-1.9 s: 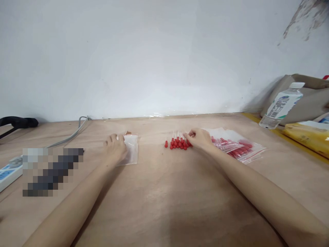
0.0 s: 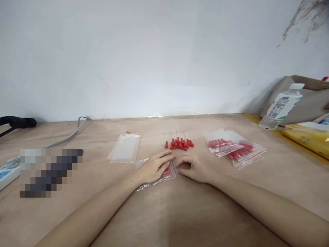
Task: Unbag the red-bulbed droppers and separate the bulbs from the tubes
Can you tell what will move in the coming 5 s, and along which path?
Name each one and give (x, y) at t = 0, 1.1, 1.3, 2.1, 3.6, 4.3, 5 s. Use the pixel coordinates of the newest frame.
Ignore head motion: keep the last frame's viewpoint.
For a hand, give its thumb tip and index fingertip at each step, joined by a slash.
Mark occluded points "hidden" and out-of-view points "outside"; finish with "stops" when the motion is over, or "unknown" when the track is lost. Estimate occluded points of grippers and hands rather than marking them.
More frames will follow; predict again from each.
clear zip bag: (156, 172) (159, 170) (160, 170) (161, 165) (165, 164) stops
bunch of red-bulbed droppers: hidden hidden hidden hidden (169, 160) (196, 133) (188, 142)
left hand: (168, 163)/(177, 156) (170, 164)/(180, 163) (171, 165)/(181, 165) (171, 164)/(174, 166) (167, 172)/(168, 152) stops
right hand: (179, 169)/(177, 169) (178, 165)/(179, 169) (178, 166)/(177, 169) (178, 164)/(176, 167) (168, 162)/(166, 155) (201, 131)/(201, 127) (191, 144)/(187, 139)

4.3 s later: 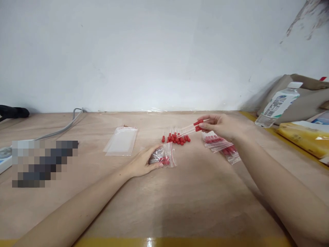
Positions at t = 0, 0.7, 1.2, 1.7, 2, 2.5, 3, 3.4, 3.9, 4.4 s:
clear zip bag: (160, 156) (161, 157) (161, 157) (161, 156) (160, 157) (160, 158) (159, 157) (157, 162) (159, 167) (156, 158)
bunch of red-bulbed droppers: (192, 128) (184, 136) (189, 136) (187, 136) (187, 136) (187, 136) hidden hidden hidden hidden
bunch of red-bulbed droppers: (162, 161) (161, 160) (161, 160) (162, 160) (161, 160) (162, 160) (185, 143) (195, 118) (183, 134) (184, 135)
left hand: (162, 164)/(162, 145) (163, 164)/(163, 146) (162, 164)/(163, 146) (162, 164)/(163, 146) (162, 165)/(164, 146) (163, 166)/(164, 145) (162, 167)/(164, 156) (162, 172)/(173, 166) (161, 154)/(159, 150) (150, 146)/(146, 148)
right hand: (197, 126)/(197, 123) (187, 140)/(183, 134) (186, 144)/(188, 131) (184, 143)/(185, 144) (169, 164)/(167, 160) (169, 161)/(169, 158) (190, 139)/(188, 137) (200, 120)/(200, 116) (187, 135)/(181, 132) (209, 133)/(215, 131)

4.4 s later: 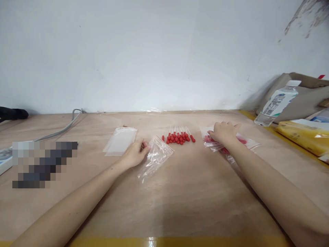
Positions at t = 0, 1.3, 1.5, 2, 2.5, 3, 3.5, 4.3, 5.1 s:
clear zip bag: (156, 158) (122, 141) stops
clear zip bag: (217, 139) (169, 165) (170, 166) (165, 159) (164, 158) (163, 157) (162, 159) (163, 159) (164, 157)
left hand: (150, 146)/(146, 148) (149, 142)/(151, 138) (164, 161)/(170, 152) (164, 167)/(170, 153) (173, 165)/(178, 153) (172, 162)/(178, 150) (173, 156)/(177, 158) (172, 157)/(174, 158) (167, 163)/(169, 150)
right hand: (209, 132)/(215, 130) (166, 154)/(165, 156) (174, 147)/(172, 147) (181, 151)/(184, 156) (179, 153)/(178, 152) (180, 157)/(176, 157) (179, 156)/(176, 159) (178, 160)/(178, 162) (173, 156)/(172, 155)

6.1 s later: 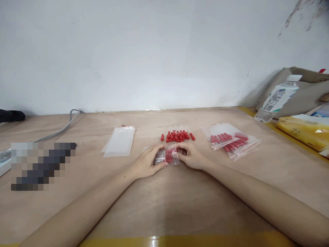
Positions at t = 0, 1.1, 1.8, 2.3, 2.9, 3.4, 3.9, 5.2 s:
clear zip bag: (163, 156) (159, 158) (159, 158) (156, 158) (160, 160) (158, 159) (155, 160) (123, 143)
bunch of red-bulbed droppers: (168, 152) hidden (161, 135) (161, 135) (161, 135) (161, 135) (161, 135) hidden
bunch of red-bulbed droppers: hidden (161, 160) (160, 161) (159, 163) (163, 162) (172, 153) (196, 113) (170, 134)
left hand: (167, 163)/(167, 147) (158, 147)/(157, 135) (159, 131)/(161, 131) (160, 162)/(165, 152) (163, 164)/(169, 151) (162, 164)/(166, 152) (163, 169)/(170, 158) (121, 133)/(115, 132)

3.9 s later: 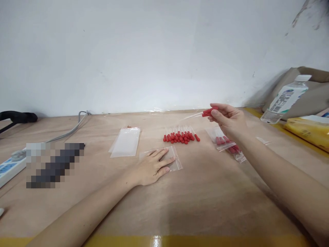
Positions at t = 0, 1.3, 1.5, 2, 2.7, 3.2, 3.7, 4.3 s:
clear zip bag: (161, 161) (129, 144) (127, 143) (126, 141) (123, 144) stops
clear zip bag: (222, 139) (222, 139) (222, 139) (227, 139) (229, 135) (169, 166) (169, 163) (169, 163)
bunch of red-bulbed droppers: (202, 115) (175, 135) (183, 135) hidden hidden hidden hidden hidden
left hand: (169, 169)/(175, 159) (128, 134)/(122, 132) (124, 136)/(119, 133) (138, 140)/(136, 135) (142, 134)/(142, 130) (165, 151)/(166, 142) (171, 154)/(178, 149) (171, 157)/(179, 154)
right hand: (209, 113)/(207, 107) (173, 139)/(170, 132) (188, 140)/(186, 135) (231, 148)/(215, 135) (233, 123)/(236, 124) (178, 152)/(177, 155) (181, 160)/(178, 156) (180, 158)/(179, 160)

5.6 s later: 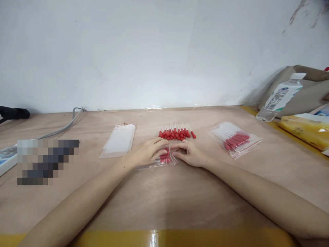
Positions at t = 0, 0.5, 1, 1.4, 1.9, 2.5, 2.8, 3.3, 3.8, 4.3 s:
bunch of red-bulbed droppers: hidden hidden hidden (165, 153) (173, 149) (200, 115) (196, 122) (192, 131) stops
left hand: (165, 152)/(170, 146) (164, 165)/(166, 146) stops
right hand: (173, 153)/(168, 151) (170, 165)/(170, 154) (167, 157)/(167, 154) (168, 159)/(168, 153) (175, 156)/(175, 147) (204, 117)/(203, 110) (198, 125)/(195, 120) (193, 135)/(188, 130) (198, 135)/(194, 127) (199, 136)/(197, 128)

